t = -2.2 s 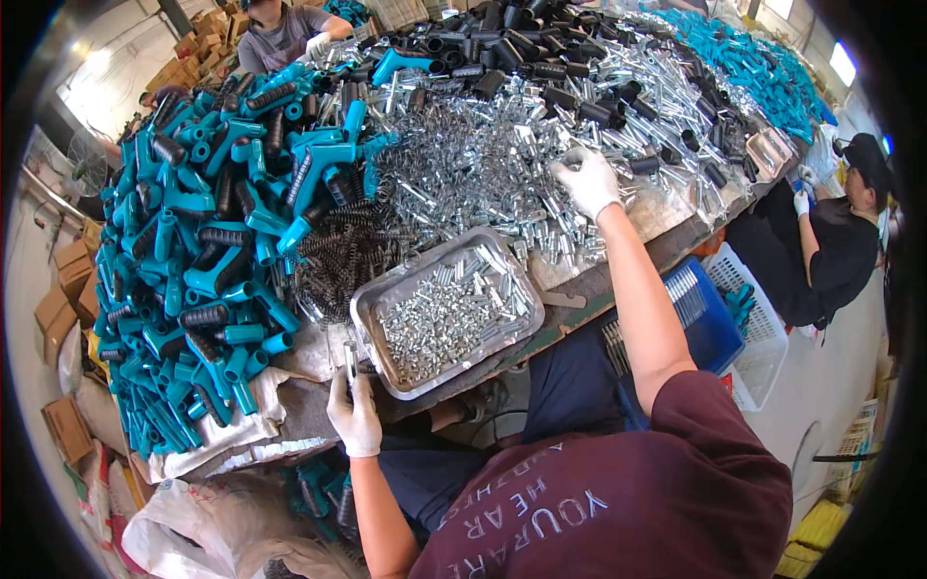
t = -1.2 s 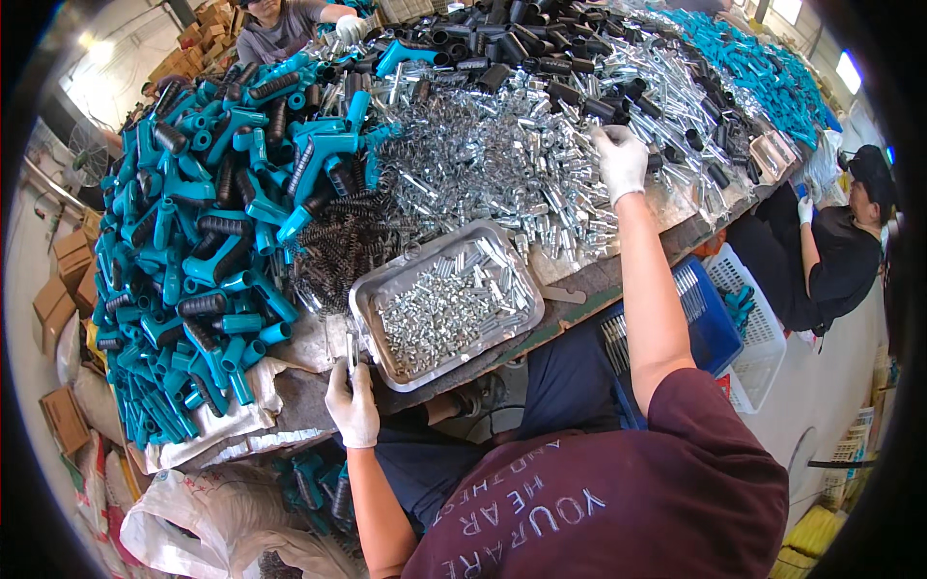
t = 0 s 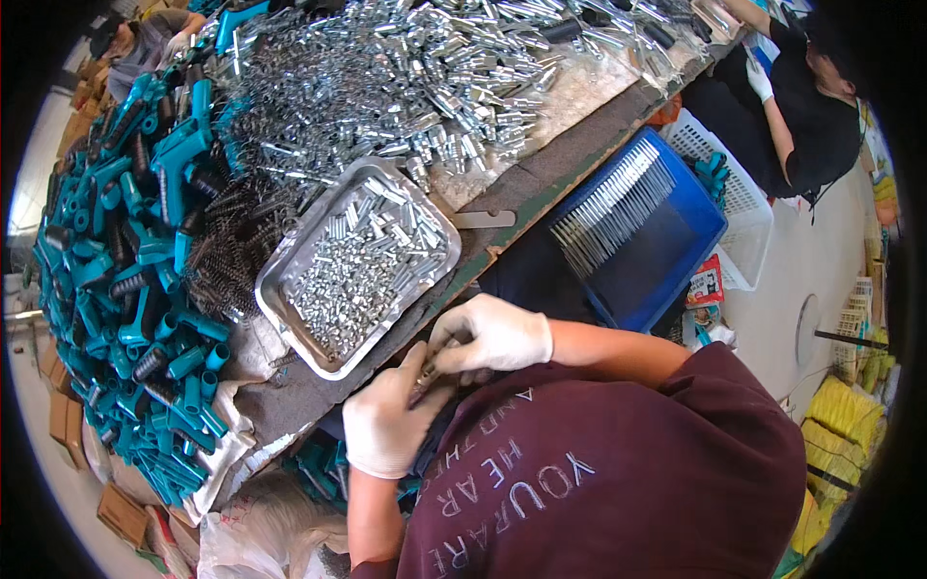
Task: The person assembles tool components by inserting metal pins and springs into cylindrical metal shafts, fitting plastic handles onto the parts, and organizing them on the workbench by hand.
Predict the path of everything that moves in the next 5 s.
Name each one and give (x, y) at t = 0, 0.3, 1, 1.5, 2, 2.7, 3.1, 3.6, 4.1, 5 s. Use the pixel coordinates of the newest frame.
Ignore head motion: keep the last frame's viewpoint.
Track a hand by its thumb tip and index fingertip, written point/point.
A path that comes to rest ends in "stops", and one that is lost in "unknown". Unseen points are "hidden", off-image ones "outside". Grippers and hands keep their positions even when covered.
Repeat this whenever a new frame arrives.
cylindrical metal shaft: (424, 384) (268, 360) (269, 361) (269, 361) (327, 373) (352, 365) (365, 352) (355, 349) (321, 362) (311, 359)
thin metal rod: hidden hidden hidden hidden (602, 172) (391, 275) (377, 299) (356, 319) (317, 342) (351, 340)
teal plastic handle with black grip: hidden hidden hidden hidden (219, 355) (219, 355) (219, 355) (219, 355) (219, 355) (273, 320)
left hand: (443, 390)/(422, 347) (289, 365)/(295, 362) (278, 366)/(289, 372) (279, 365)/(289, 367) (346, 366)/(354, 363) (355, 389)/(367, 395) (360, 376)/(378, 383) (347, 379)/(371, 389) (321, 385)/(342, 388) (310, 380)/(331, 385)
right hand: (441, 370)/(441, 361) (552, 252)/(545, 257) (611, 205)/(606, 211) (611, 204)/(616, 201) (599, 167)/(583, 170) (410, 216)/(399, 219) (376, 295)/(369, 294) (361, 312)/(348, 313) (268, 293)/(260, 256) (256, 317)/(283, 311)

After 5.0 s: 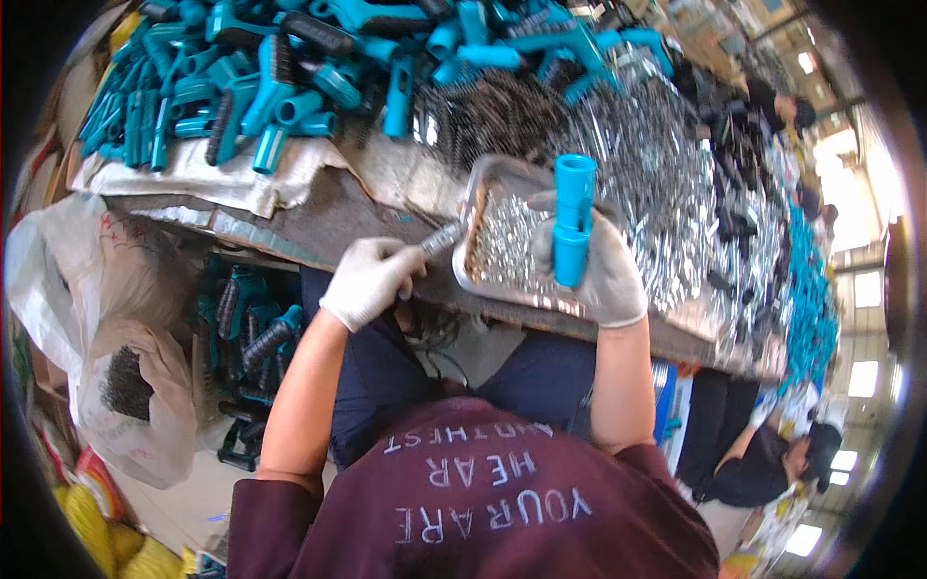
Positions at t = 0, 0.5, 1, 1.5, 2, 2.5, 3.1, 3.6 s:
cylindrical metal shaft: (439, 242) (511, 313) (494, 334) hidden hidden hidden hidden (582, 319)
thin metal rod: (523, 281) (549, 303) hidden hidden hidden hidden hidden hidden
teal plastic handle with black grip: (572, 220) (600, 306) (549, 328) (548, 324) (529, 265) (529, 263) (569, 291) (634, 286)
left hand: (418, 253)/(415, 275) (493, 322)/(479, 340) (496, 322)/(497, 322) (523, 317)/(521, 310) (522, 290)/(517, 280) (521, 288)/(513, 269) (564, 320)/(557, 291) (551, 266)/(547, 259)
right hand: (601, 214)/(532, 209) (617, 294)/(620, 282) (582, 316)/(566, 317) (573, 310)/(553, 316) (579, 270)/(583, 259) (560, 283)/(562, 279) (572, 292)/(562, 277) (651, 290)/(628, 274)

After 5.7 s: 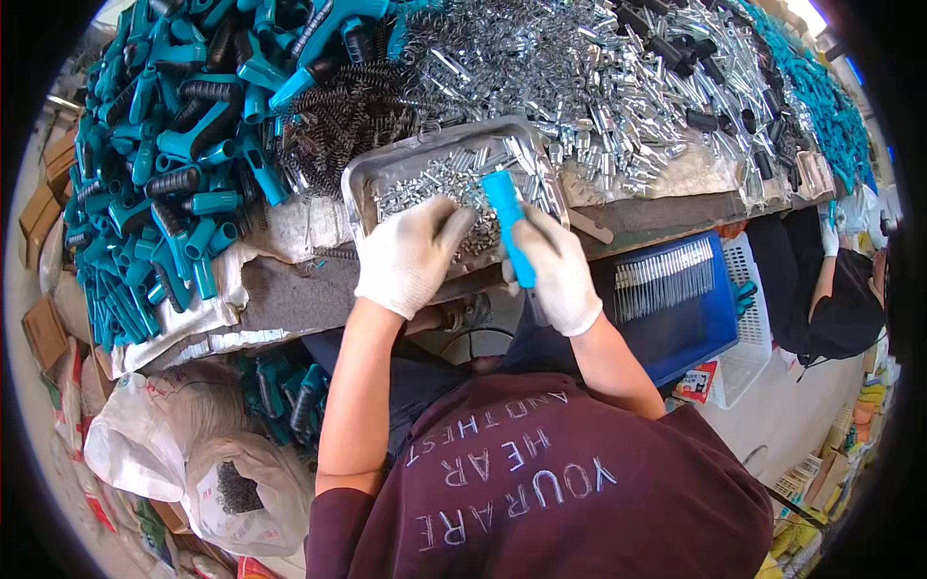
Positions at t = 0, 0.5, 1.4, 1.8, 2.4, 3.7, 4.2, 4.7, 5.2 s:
cylindrical metal shaft: (537, 308) (545, 317) hidden hidden hidden (508, 369) hidden hidden hidden
teal plastic handle with black grip: (510, 227) (510, 221) (570, 187) (726, 137) (539, 264) (441, 302) (461, 242) (425, 243) (446, 235)
left hand: (470, 221)/(458, 225) (486, 228)/(487, 222) (559, 255)/(558, 290) (548, 269)/(554, 284) (515, 236)/(530, 221) (388, 266)/(385, 255) (340, 268)/(339, 247) (387, 210)/(385, 198) (167, 266)/(153, 266)
right hand: (520, 224)/(500, 229) (533, 207)/(499, 226) (597, 180)/(554, 177) (722, 127)/(707, 130) (555, 279)/(523, 269) (443, 277)/(419, 305) (459, 239)/(463, 252) (437, 270)/(441, 244) (450, 253)/(448, 234)

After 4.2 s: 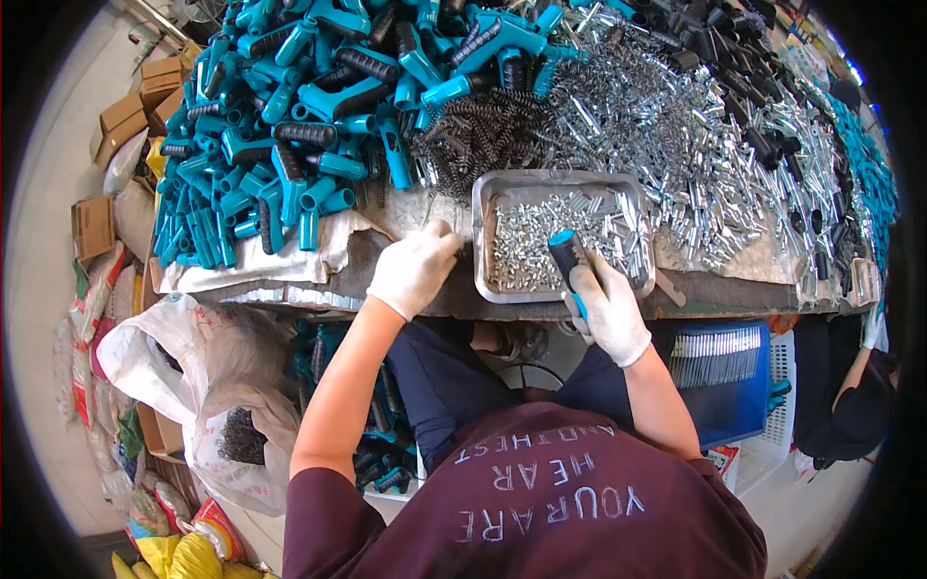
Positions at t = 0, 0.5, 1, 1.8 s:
teal plastic handle with black grip: (572, 269) (543, 260) (555, 261) (562, 260)
left hand: (450, 262)/(455, 242) (525, 222)/(522, 211) (277, 202)/(260, 197) (279, 151)/(235, 147)
right hand: (574, 265)/(569, 279) (546, 287)/(549, 267) (556, 276)/(555, 261) (558, 272)/(558, 266)

